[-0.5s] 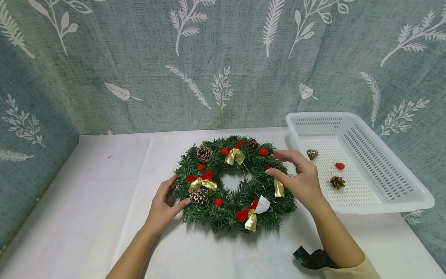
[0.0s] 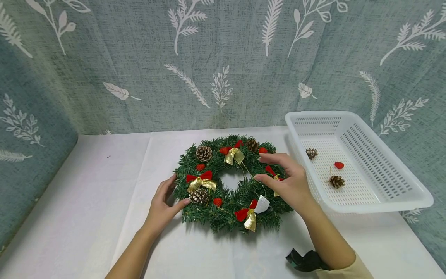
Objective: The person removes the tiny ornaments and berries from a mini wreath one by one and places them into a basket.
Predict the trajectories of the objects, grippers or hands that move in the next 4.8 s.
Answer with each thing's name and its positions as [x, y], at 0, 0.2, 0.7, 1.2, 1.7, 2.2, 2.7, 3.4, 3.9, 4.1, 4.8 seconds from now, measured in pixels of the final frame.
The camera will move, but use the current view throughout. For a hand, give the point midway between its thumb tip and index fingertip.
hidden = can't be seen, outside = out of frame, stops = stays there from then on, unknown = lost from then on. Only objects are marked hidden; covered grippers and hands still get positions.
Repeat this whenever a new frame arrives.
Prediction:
right hand: [252, 169] [245, 171] [226, 182] [215, 193] [211, 196] [210, 198] [209, 202] [208, 204] [209, 202] [210, 200] [213, 196]

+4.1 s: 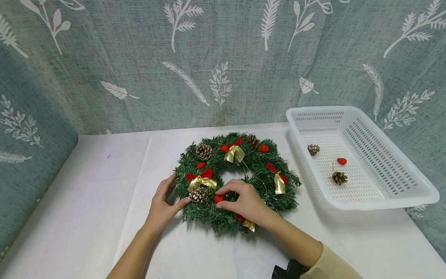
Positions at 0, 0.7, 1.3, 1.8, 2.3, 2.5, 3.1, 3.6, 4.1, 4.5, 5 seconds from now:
red strawberry ornament: [219, 198] [221, 192] [226, 187] [237, 176] [252, 163] [260, 158] [292, 145] [333, 136] [353, 136] [327, 166] [327, 166]
right hand: [210, 199] [213, 195] [218, 188] [228, 178] [243, 165] [252, 159] [283, 146] [325, 136] [347, 134] [352, 132] [341, 131]

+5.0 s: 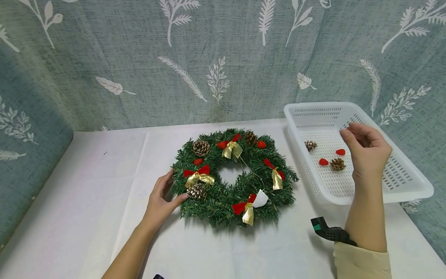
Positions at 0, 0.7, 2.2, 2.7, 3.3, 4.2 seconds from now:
right hand: [338, 127] [313, 128] [237, 164] [219, 170] [201, 181] [189, 193]

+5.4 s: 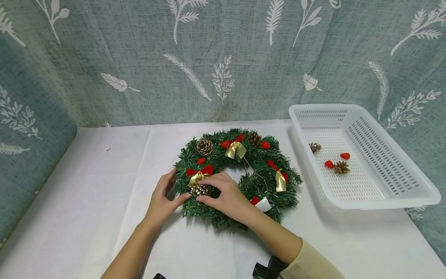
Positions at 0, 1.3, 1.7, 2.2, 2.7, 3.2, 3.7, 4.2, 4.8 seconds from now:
white-tipped pine cone: [202, 190] [215, 179] [227, 167] [246, 154] [271, 141] [309, 130] [335, 130] [350, 132] [358, 183]
right hand: [192, 191] [206, 180] [218, 169] [236, 155] [262, 141] [298, 130] [325, 128] [340, 131] [341, 127]

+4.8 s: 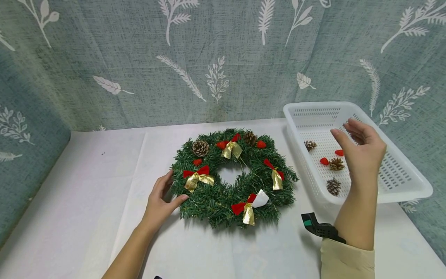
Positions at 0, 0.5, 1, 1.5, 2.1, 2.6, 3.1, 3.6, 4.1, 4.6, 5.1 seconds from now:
right hand: [334, 125] [316, 124] [299, 126] [278, 130] [256, 139] [251, 144] [253, 143] [251, 143] [250, 145] [251, 145] [256, 141]

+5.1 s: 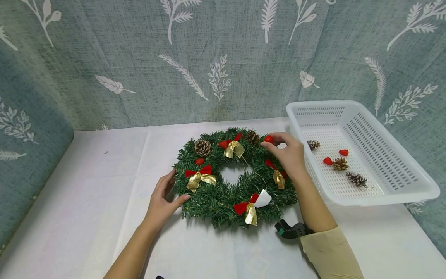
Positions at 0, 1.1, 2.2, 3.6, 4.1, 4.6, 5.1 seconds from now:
red strawberry ornament: [268, 139] [286, 131] [349, 125] hidden [337, 193] stops
right hand: [258, 140] [275, 132] [338, 124] [343, 124] [327, 122] [293, 122] [267, 128]

